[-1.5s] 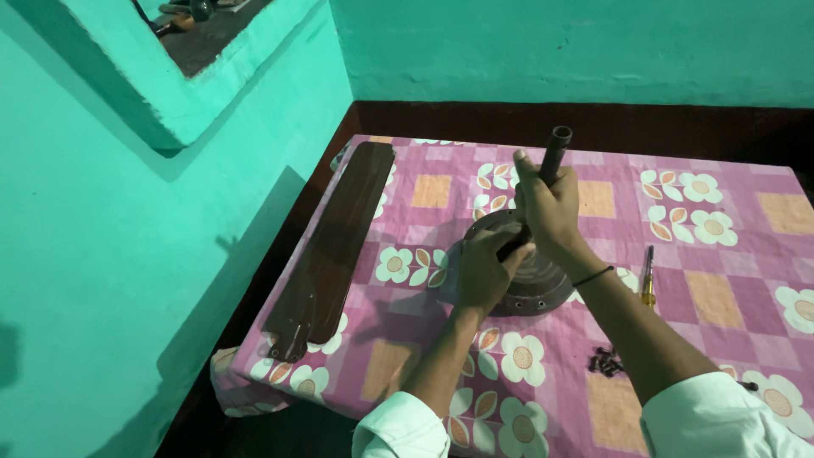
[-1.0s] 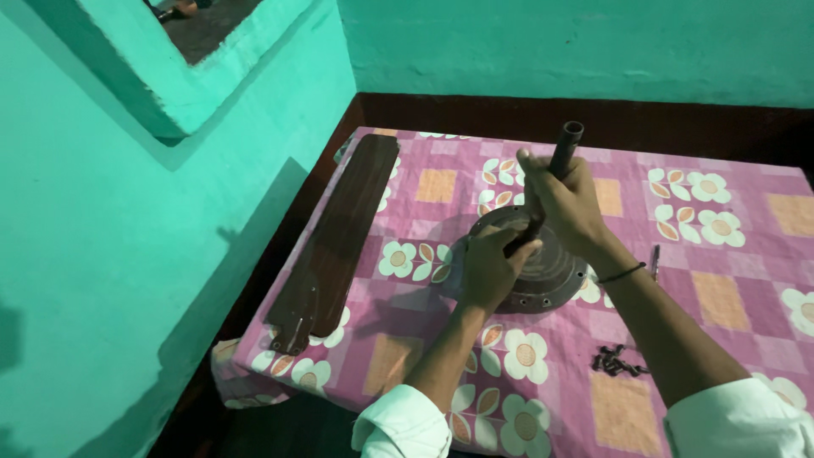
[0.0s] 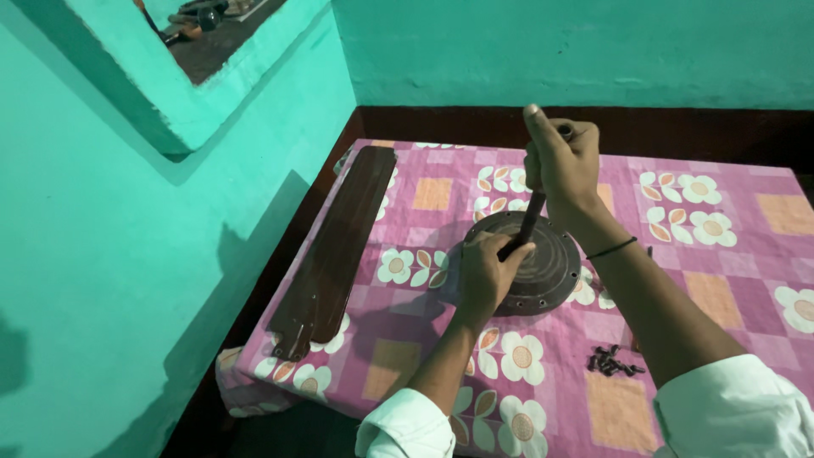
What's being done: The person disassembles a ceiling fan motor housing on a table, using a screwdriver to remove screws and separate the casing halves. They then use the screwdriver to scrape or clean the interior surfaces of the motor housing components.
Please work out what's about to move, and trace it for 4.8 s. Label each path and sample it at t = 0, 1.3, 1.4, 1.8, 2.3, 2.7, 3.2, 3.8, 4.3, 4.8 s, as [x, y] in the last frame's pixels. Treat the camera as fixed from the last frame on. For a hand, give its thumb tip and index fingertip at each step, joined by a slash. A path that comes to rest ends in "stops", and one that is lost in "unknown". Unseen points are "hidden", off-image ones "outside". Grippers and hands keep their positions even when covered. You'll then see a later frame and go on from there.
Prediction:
left hand: [534, 246]/[520, 242] [534, 243]/[522, 240] [535, 243]/[524, 239] [533, 244]/[521, 236] [531, 245]/[527, 232] [530, 242]/[522, 233] [528, 243]/[522, 233] [529, 244]/[524, 234] [497, 240]/[497, 224] [484, 235]/[478, 217]
right hand: [537, 107]/[555, 157] [522, 116]/[545, 161] [519, 118]/[542, 163] [527, 116]/[563, 156] [523, 136]/[566, 155] [527, 117]/[553, 164] [526, 110]/[545, 157] [523, 115]/[552, 160] [517, 188]/[521, 208] [572, 221]/[551, 217]

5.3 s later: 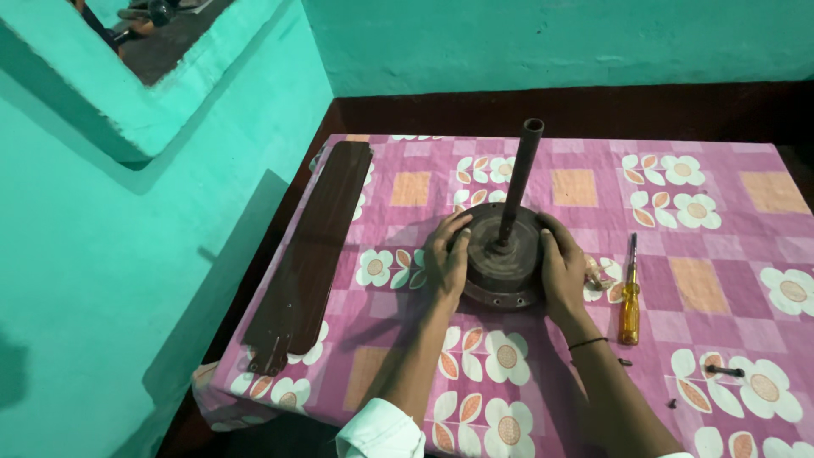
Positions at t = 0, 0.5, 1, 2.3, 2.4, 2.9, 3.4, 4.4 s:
dark motor cover with shaft and stator: [502, 249] [505, 246] [503, 250] [506, 244] [507, 242] [502, 244] [516, 231] [536, 239]
left hand: [467, 230]/[468, 213] [469, 230]/[465, 212] [468, 229]/[462, 212] [481, 223]/[472, 216] [481, 224]/[472, 218] [477, 224]/[468, 220] [487, 206]/[479, 201] [511, 225]/[512, 204]
right hand: [547, 232]/[542, 215] [542, 228]/[536, 219] [544, 230]/[542, 225] [538, 223]/[543, 225] [540, 218]/[544, 220] [535, 224]/[544, 226] [556, 209]/[566, 211] [574, 205]/[580, 200]

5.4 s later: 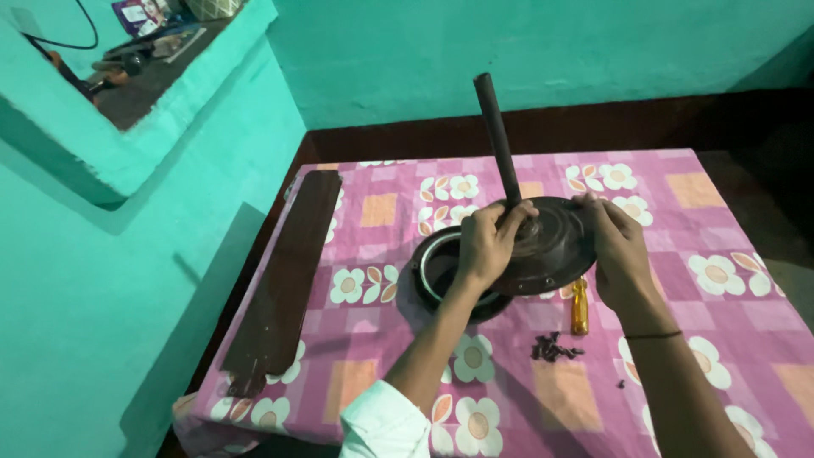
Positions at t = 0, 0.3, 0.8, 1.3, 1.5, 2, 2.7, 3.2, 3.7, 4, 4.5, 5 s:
dark motor cover with shaft and stator: [534, 239] [547, 241] [566, 220] [565, 202] [575, 189] [568, 201] [556, 202] stops
yellow-handled screwdriver: [579, 293] [579, 293] [579, 293] [579, 293] [579, 293] [579, 293] [579, 293] [591, 289] [660, 300] [607, 290] [565, 303] [537, 286]
left hand: [529, 205]/[533, 210] [539, 196]/[542, 214] [566, 176]/[563, 196] [567, 166]/[555, 184] [549, 149]/[550, 177] [518, 141]/[512, 188] [491, 192]/[487, 208] [431, 260]/[413, 238] [422, 259]/[414, 243] [430, 261]/[415, 245] [422, 257]/[413, 240] [416, 267]/[410, 260]
right hand: [592, 198]/[571, 202] [601, 220]/[577, 208] [602, 234]/[605, 203] [603, 199]/[606, 186] [605, 175]/[609, 174] [589, 176]/[600, 179] [646, 203]/[632, 203] [578, 290]/[599, 297] [654, 305]/[664, 310] [611, 310]/[620, 297] [578, 310]/[595, 282] [545, 295]/[560, 265]

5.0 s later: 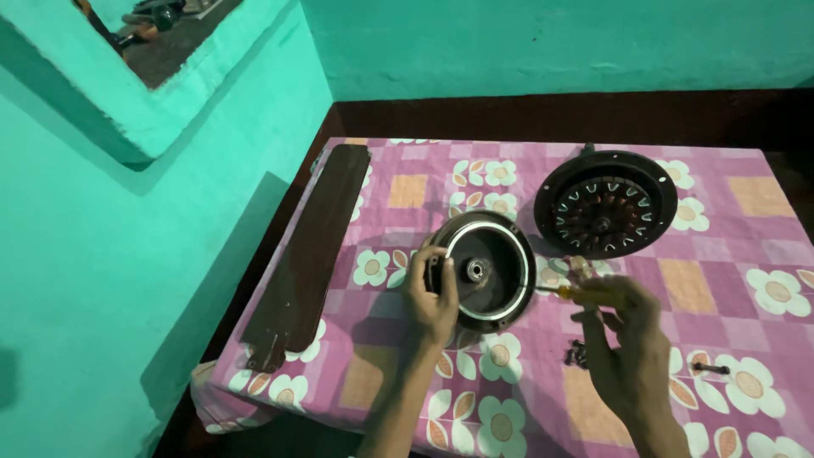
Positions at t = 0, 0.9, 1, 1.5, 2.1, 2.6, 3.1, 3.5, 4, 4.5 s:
yellow-handled screwdriver: [572, 294] [536, 315] [541, 298] [520, 306] [525, 303] [522, 302] [529, 296] [533, 302] [533, 321] [529, 317]
left hand: [448, 263]/[442, 255] [460, 263]/[460, 256] [458, 266]/[459, 257] [452, 262]/[451, 246] [453, 265]/[456, 253] [462, 270]/[467, 262] stops
right hand: [588, 308]/[610, 279] [560, 314]/[570, 303] [569, 318]/[580, 305] [547, 316]/[553, 302] [536, 328]/[535, 297] [530, 317]/[527, 301] [531, 312]/[523, 294] [551, 318]/[551, 304] [545, 343]/[546, 324] [540, 338]/[541, 316]

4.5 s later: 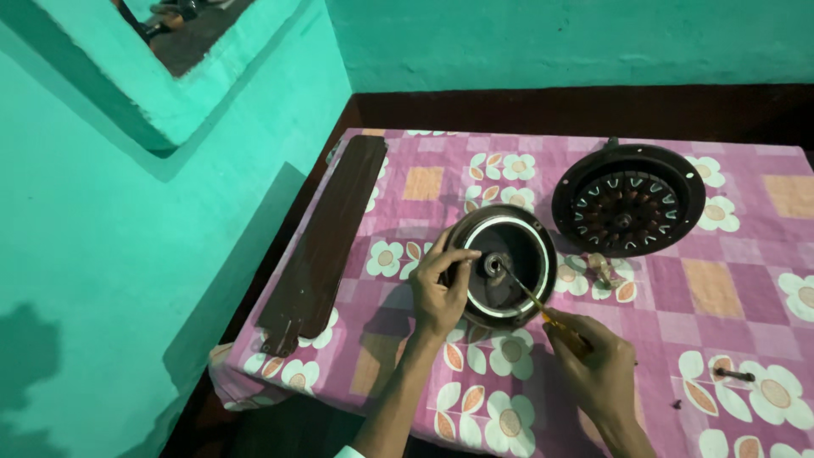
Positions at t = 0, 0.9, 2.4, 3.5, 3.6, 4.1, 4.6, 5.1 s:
yellow-handled screwdriver: [544, 312] [556, 311] [544, 312] [550, 296] [549, 302] [548, 305] [547, 298] [539, 310]
right hand: [555, 333]/[556, 311] [558, 320]/[555, 299] [550, 328]/[548, 308] [561, 311]/[561, 295] [560, 317]/[556, 299] [548, 313]/[545, 296] stops

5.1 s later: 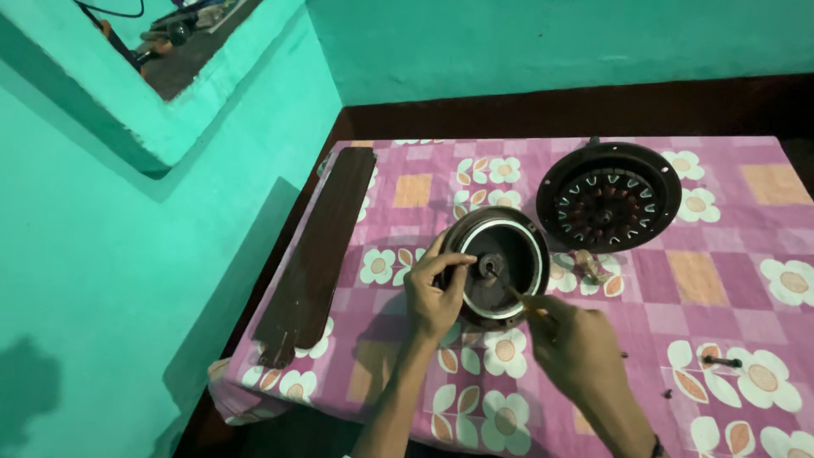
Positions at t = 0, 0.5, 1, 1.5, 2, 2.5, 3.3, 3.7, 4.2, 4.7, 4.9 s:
yellow-handled screwdriver: [527, 304] [534, 303] [531, 306] [532, 303] [539, 304] [538, 307] [543, 299] [549, 291] [544, 286] [531, 297] [528, 296]
right hand: [534, 309]/[529, 293] [538, 318]/[535, 305] [536, 319]/[533, 304] [537, 318]/[536, 299] [548, 319]/[550, 302] [549, 314]/[543, 307] [562, 320]/[548, 294] [567, 305]/[557, 290] [559, 296]/[547, 285] [535, 312]/[530, 292] [537, 312]/[531, 290]

